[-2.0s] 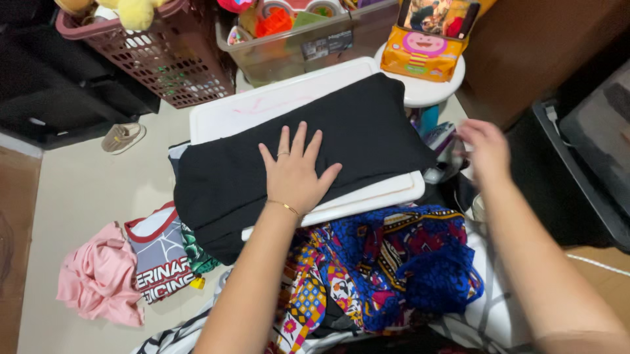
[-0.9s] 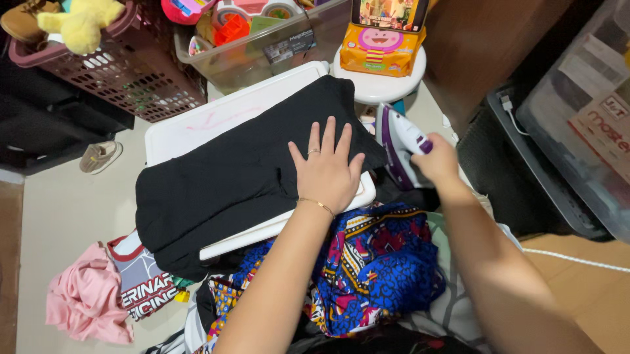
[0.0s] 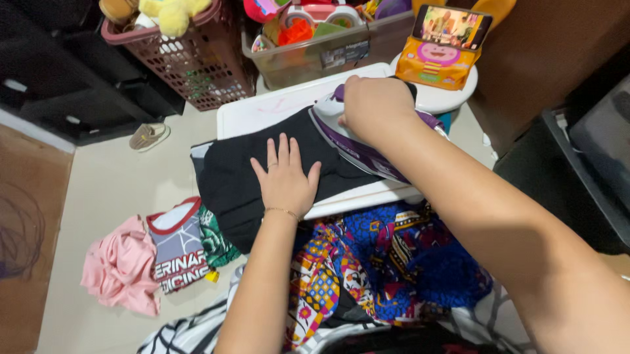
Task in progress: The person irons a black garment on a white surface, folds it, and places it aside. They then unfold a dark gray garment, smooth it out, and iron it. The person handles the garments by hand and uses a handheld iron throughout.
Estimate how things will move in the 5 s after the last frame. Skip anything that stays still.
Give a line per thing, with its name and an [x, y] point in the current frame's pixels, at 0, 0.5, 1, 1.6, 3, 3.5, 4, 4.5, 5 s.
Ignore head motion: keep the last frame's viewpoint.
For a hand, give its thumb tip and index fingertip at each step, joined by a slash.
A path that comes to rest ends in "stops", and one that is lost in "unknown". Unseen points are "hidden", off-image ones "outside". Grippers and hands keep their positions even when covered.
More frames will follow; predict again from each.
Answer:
purple and white iron: [364, 136] [401, 127] [406, 114] [426, 110] [420, 124] [398, 147] [406, 128] [282, 160] [288, 141]
left hand: [318, 167]/[291, 141] [321, 163]/[293, 138] [319, 163]/[291, 138] [320, 166]/[292, 140] [322, 168]/[293, 142] [322, 167]/[293, 142] [297, 158]/[282, 135] [239, 194]/[227, 188] [239, 196]/[226, 192]
right hand: [342, 125]/[360, 100] [376, 106]/[400, 83] [385, 97]/[409, 77] [414, 86]/[444, 69] [400, 110]/[425, 87] [375, 138]/[396, 109] [383, 118]/[403, 87] [257, 160]/[261, 125] [264, 137]/[275, 105]

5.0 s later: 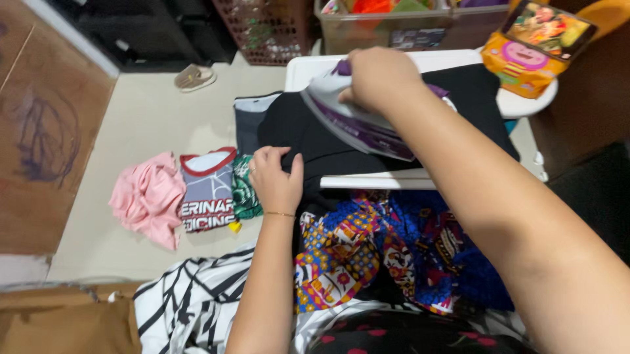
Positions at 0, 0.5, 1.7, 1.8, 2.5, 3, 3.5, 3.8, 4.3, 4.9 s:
purple and white iron: [364, 113] [327, 134] [370, 146] [366, 145] [490, 110] [453, 111] [520, 128] [542, 139] [539, 153] [486, 152]
left hand: [298, 159]/[287, 153] [277, 169]/[266, 165] [276, 172]/[270, 170] [275, 172]/[269, 170] [387, 137]/[383, 114] [409, 137]/[386, 105] [407, 137]/[385, 106] [406, 135]/[387, 106] [513, 157]/[507, 116] [521, 150]/[520, 111]
right hand: [343, 103]/[360, 73] [310, 134]/[319, 98] [363, 156]/[347, 117] [362, 159]/[345, 120] [485, 93]/[504, 60] [441, 90]/[461, 59] [534, 100]/[558, 78] [565, 132]/[590, 118] [537, 173]/[546, 158] [496, 174]/[500, 157]

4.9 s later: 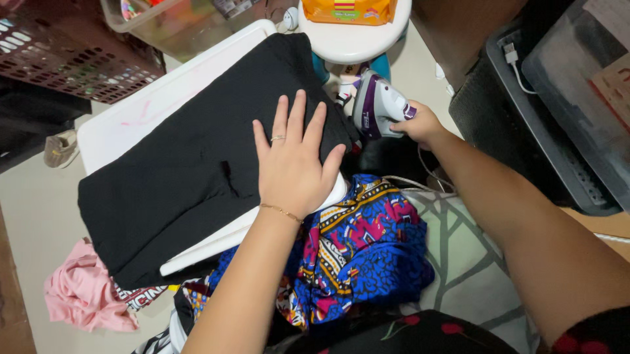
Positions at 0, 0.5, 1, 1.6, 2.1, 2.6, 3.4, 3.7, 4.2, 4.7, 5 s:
black buttoned garment: [222, 157] [222, 157] [214, 172] [230, 179] [230, 200] [183, 197] [192, 203] [181, 207] [187, 199] [182, 206] [185, 210]
purple and white iron: [379, 106] [393, 112] [398, 121] stops
left hand: [342, 150]/[322, 106] [339, 148]/[317, 104] [300, 178]/[287, 143] [288, 202]/[249, 166] [163, 218]/[195, 175] [164, 228]/[143, 198] [119, 253]/[123, 252] [172, 273]/[159, 262] [146, 249]/[116, 227] [127, 233]/[122, 227] [117, 268]/[113, 249]
right hand: [391, 130]/[390, 108] [424, 133]/[425, 113] [338, 109]/[316, 118] [371, 109]/[347, 96] [242, 137]/[231, 86] [170, 247]/[144, 230] [231, 201]/[214, 177] [208, 215]/[194, 199] [189, 208]/[182, 197] [186, 217]/[179, 210] [227, 218]/[217, 205]

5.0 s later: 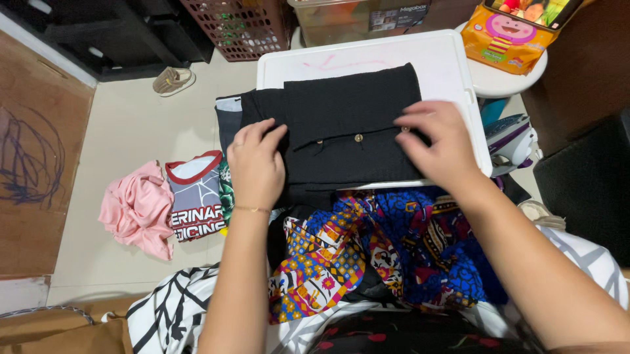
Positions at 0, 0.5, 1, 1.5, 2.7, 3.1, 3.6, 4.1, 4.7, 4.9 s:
black buttoned garment: [335, 130] [336, 130] [338, 132] [345, 132] [360, 128] [360, 129] [359, 128] [356, 130] [405, 130] [398, 132]
left hand: [278, 147]/[286, 129] [313, 143]/[289, 100] [329, 142]/[310, 102] [331, 136]/[312, 91] [358, 151]/[346, 88] [346, 142]/[341, 93] [365, 130]/[356, 97] [355, 151]/[358, 111] [438, 134]/[436, 117] [342, 95]/[371, 89]
right hand: [401, 138]/[401, 122] [406, 138]/[415, 107] [427, 126]/[427, 106] [446, 116]/[443, 100] [397, 122]/[405, 85] [398, 134]/[406, 100] [443, 128]/[453, 103] [420, 121]/[449, 89] [522, 86]/[540, 38] [439, 103]/[449, 46]

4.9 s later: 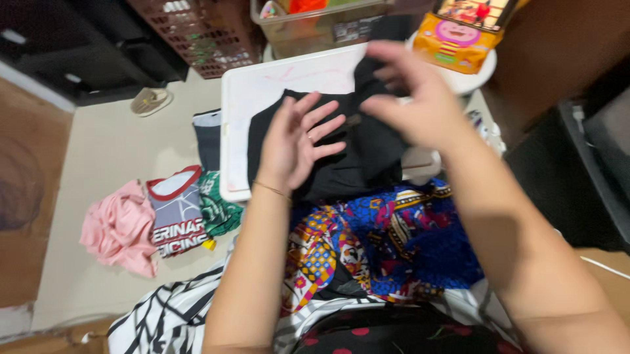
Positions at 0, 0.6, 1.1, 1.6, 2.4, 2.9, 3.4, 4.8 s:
black buttoned garment: [345, 138] [305, 139] [308, 145] [310, 142] [324, 57] [322, 125] [320, 118] [319, 118]
left hand: [288, 107]/[318, 100] [257, 131]/[229, 101] [312, 127]/[287, 98] [301, 128]/[269, 105] [231, 100]/[281, 88] [283, 158]/[273, 131] [337, 168]/[335, 140] [319, 46]/[314, 56]
right hand: [375, 108]/[374, 55] [330, 136]/[323, 106] [320, 136]/[328, 94] [366, 114]/[359, 115] [310, 135]/[288, 121] [398, 154]/[411, 122] [368, 129]/[376, 95] [343, 146]/[339, 137]

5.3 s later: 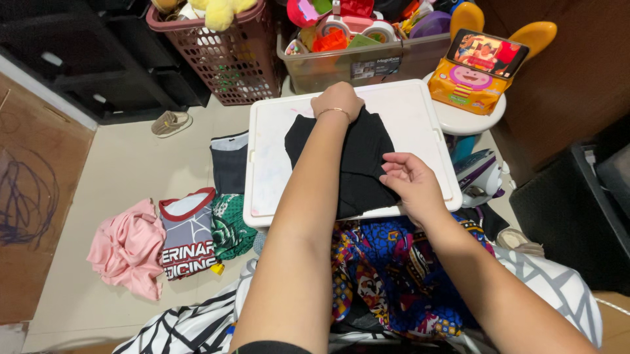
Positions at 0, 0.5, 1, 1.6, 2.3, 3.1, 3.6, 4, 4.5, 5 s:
black buttoned garment: [350, 155] [353, 154] [340, 155] [345, 155] [340, 155] [339, 152] [344, 160] [335, 185] [163, 236] [165, 241]
left hand: [360, 102]/[349, 99] [341, 85]/[341, 75] [388, 208]/[399, 197] [370, 214]/[376, 204] [342, 209]/[331, 182] [355, 206]/[339, 175] [319, 188]/[279, 156] [306, 197]/[306, 174] [128, 269]/[126, 240] [142, 258]/[130, 234]
right hand: [384, 179]/[384, 159] [389, 199]/[395, 174] [408, 196]/[408, 181] [422, 201]/[429, 194] [370, 177]/[373, 167] [369, 149]/[376, 145] [384, 172]/[406, 137] [362, 182]/[353, 169] [200, 236]/[195, 215] [191, 243]/[189, 229]

